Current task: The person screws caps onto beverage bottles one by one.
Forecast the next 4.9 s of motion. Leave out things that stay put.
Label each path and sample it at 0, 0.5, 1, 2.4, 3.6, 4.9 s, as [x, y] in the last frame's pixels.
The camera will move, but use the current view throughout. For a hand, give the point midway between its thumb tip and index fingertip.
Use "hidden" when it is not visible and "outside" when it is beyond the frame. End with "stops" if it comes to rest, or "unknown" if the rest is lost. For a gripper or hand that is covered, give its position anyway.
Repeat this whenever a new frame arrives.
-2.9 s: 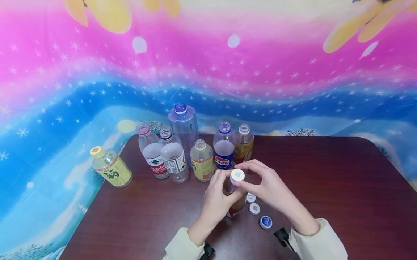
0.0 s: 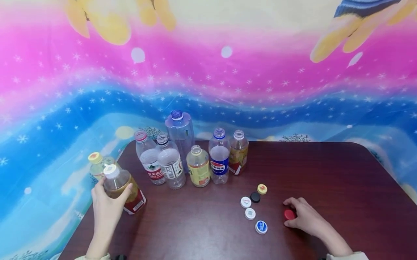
clear water bottle with red and white label: [150, 160] [150, 160] [150, 160] [150, 161] [173, 192] [223, 193]
red bottle cap: [289, 214] [289, 213] [289, 211] [286, 191] [274, 175] [231, 162]
left hand: [118, 182] [115, 176] [104, 179] [143, 144] [167, 169] [227, 172]
right hand: [286, 215] [288, 216] [287, 213] [285, 192] [274, 175] [232, 161]

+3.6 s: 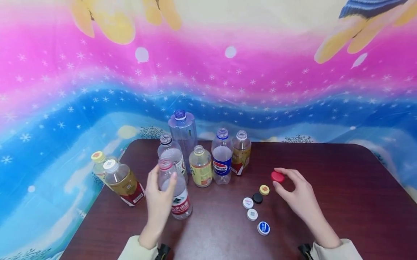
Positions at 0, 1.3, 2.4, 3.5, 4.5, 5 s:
clear water bottle with red and white label: [175, 191] [226, 193] stops
red bottle cap: [278, 176] [235, 162] [225, 165] stops
left hand: [169, 169] [230, 172] [230, 175] [231, 176] [231, 176] [228, 180]
right hand: [277, 176] [235, 162] [227, 163] [226, 165] stops

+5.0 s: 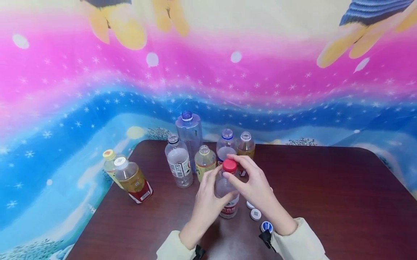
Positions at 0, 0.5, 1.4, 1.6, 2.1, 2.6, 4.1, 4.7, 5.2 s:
clear water bottle with red and white label: [227, 193] [202, 189] [157, 169] [156, 166] [157, 162] stops
red bottle cap: [229, 165] [191, 160] [145, 146] [144, 143] [146, 138] stops
black bottle cap: [260, 199] [260, 199] [261, 198] [261, 197] [262, 197] [262, 198] [265, 190] [268, 184] [270, 178]
left hand: [232, 179] [197, 175] [149, 158] [149, 154] [151, 149] [150, 149] [168, 148] [178, 153] [178, 160]
right hand: [229, 165] [249, 174] [264, 198] [263, 198] [263, 200] [263, 201] [267, 192] [269, 185] [271, 179]

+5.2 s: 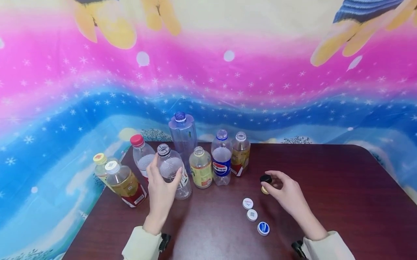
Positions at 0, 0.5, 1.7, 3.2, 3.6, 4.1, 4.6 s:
clear bottle with black and white label: [173, 173] [205, 188] [226, 189] stops
black bottle cap: [266, 178] [258, 165] [227, 161] stops
left hand: [171, 163] [205, 177] [230, 181] stops
right hand: [267, 179] [259, 165] [229, 161] stops

